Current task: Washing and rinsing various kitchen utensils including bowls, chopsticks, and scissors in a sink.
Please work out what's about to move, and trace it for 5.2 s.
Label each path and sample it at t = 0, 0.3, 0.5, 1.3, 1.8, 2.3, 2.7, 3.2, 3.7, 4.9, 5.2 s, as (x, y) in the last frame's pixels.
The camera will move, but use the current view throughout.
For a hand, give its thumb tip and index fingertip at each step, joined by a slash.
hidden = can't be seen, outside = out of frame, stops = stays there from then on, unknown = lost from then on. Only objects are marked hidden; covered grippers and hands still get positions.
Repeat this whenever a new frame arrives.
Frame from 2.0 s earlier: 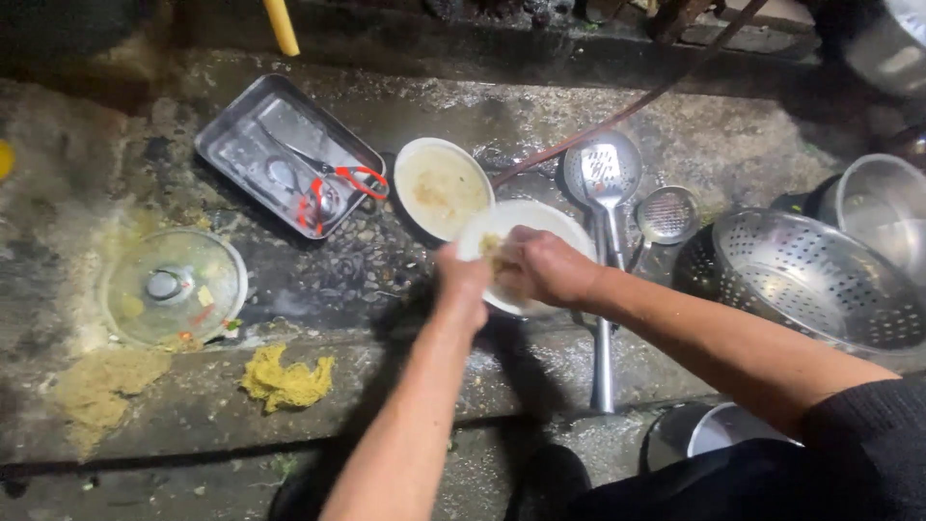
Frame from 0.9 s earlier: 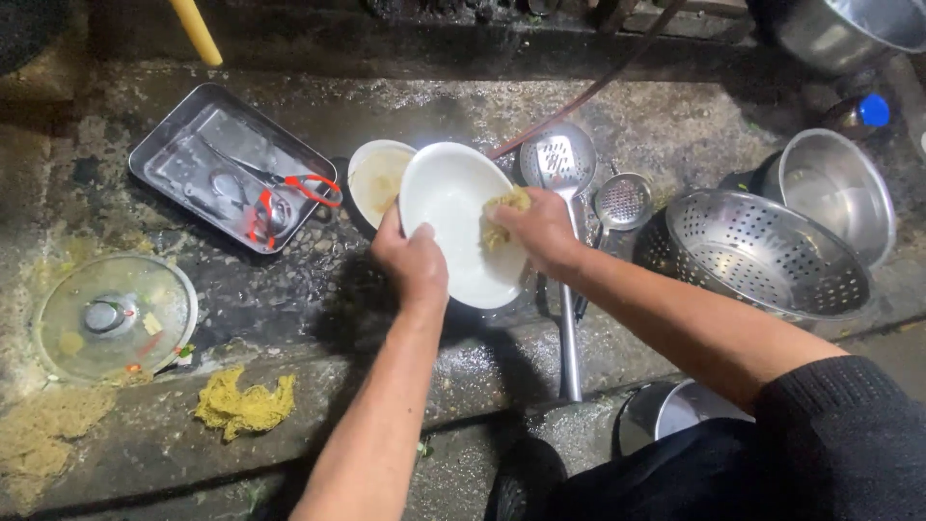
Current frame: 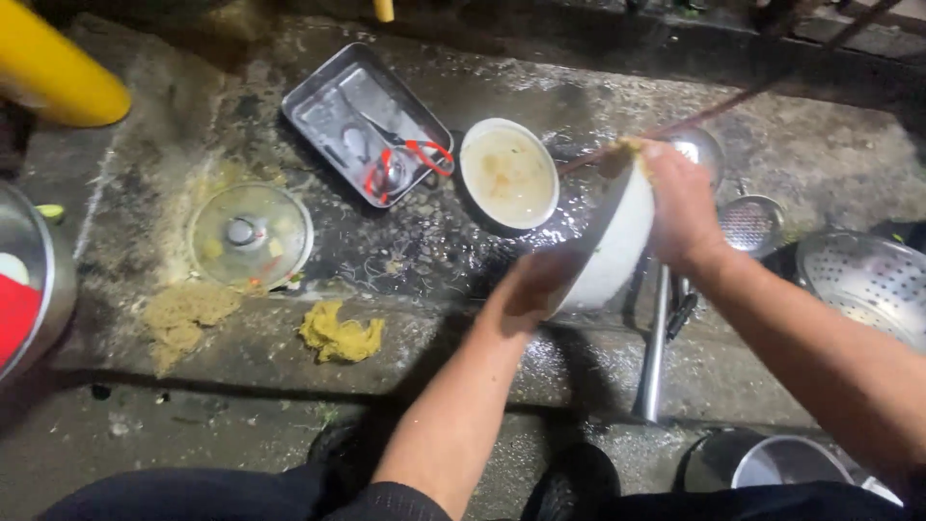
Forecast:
white bowl: (605, 239) (604, 221) (622, 237) (582, 241) (596, 258) (569, 164) (581, 166) (592, 189) (530, 118) (359, 122) (359, 122)
cream bowl: (508, 172) (508, 172) (508, 172) (508, 172) (508, 172) (508, 172) (508, 172) (508, 172) (508, 172) (526, 172) (575, 169)
yellowish scrubbing cloth: (629, 149) (698, 149) (697, 153) (574, 177) (625, 153) (640, 181) (658, 178) (691, 135) (631, 181) (749, 219) (732, 202)
left hand: (569, 235)/(576, 220) (533, 188)/(586, 197) (600, 216)/(612, 215) (565, 177)/(593, 193) (625, 201)/(617, 217) (516, 118)/(534, 147) (543, 113)/(561, 128) (552, 154)/(552, 162) (457, 104)/(475, 109) (489, 197)/(474, 189) (517, 182)/(528, 159)
right hand: (632, 157)/(619, 152) (667, 142)/(678, 164) (667, 148)/(670, 172) (595, 176)/(587, 142) (603, 158)/(609, 176) (633, 129)/(614, 164) (622, 155)/(614, 159) (671, 121)/(673, 138) (621, 161)/(622, 180) (734, 210)/(732, 224) (706, 203)/(709, 211)

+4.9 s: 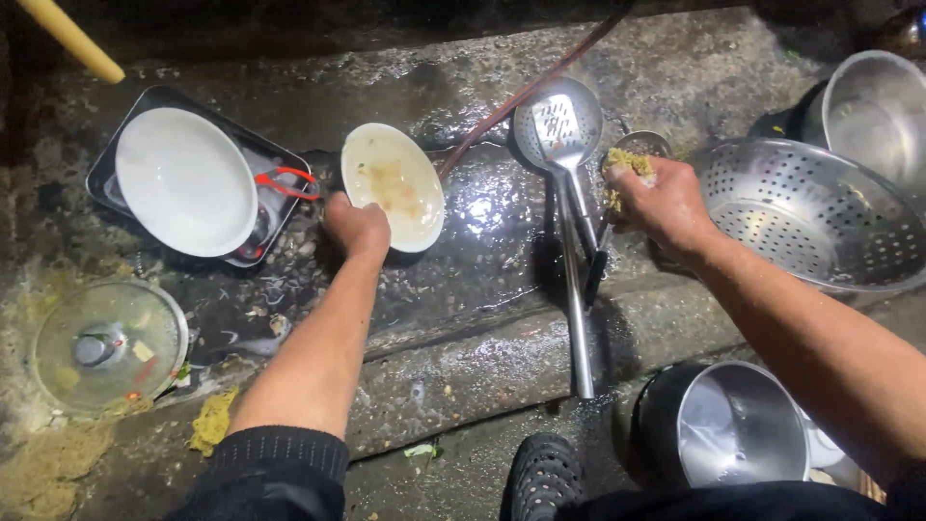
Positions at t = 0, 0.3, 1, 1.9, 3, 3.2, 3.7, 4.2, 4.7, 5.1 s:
cream bowl: (394, 185) (429, 186) (462, 260) (436, 311) (349, 278) (347, 222) (398, 214) (410, 206) (408, 194) (412, 241)
yellowish scrubbing cloth: (624, 174) (602, 163) (435, 223) (406, 214) (498, 192) (474, 235) (514, 208) (529, 191) (451, 160) (462, 142)
left hand: (375, 212)/(357, 208) (389, 197)/(390, 171) (414, 219)/(413, 212) (426, 266)/(431, 225) (368, 253)/(365, 212) (382, 246)/(350, 229) (421, 228)/(416, 203) (519, 264)/(495, 244) (477, 203)/(484, 207) (466, 270)/(460, 210)
right hand: (607, 169)/(611, 182) (577, 171)/(585, 176) (441, 280)/(445, 273) (436, 250)/(423, 245) (475, 199)/(481, 196) (450, 217)/(462, 219) (488, 186)/(502, 175) (533, 180)/(525, 185) (450, 198)/(446, 166) (454, 192)/(435, 161)

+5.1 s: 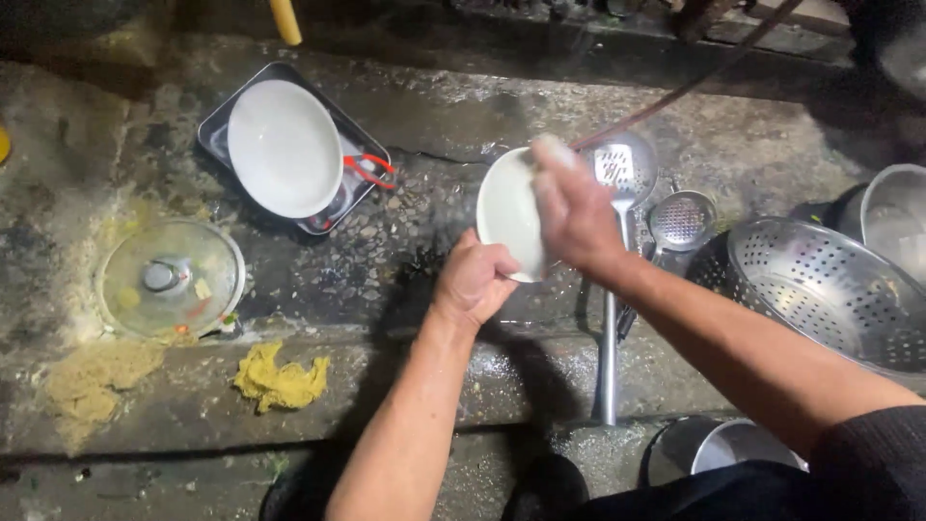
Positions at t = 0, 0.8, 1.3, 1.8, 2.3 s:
cream bowl: (517, 213) (491, 186) (511, 225) (482, 153) (390, 121)
yellowish scrubbing cloth: (550, 153) (496, 191) (558, 166) (542, 212) (595, 187)
left hand: (523, 270)/(527, 216) (489, 203)/(486, 178) (452, 205)/(482, 197) (438, 166)/(464, 143) (398, 147)/(387, 168)
right hand: (533, 195)/(522, 166) (498, 217)/(488, 187) (548, 160)/(541, 149) (548, 150)/(534, 159) (586, 179)/(593, 210)

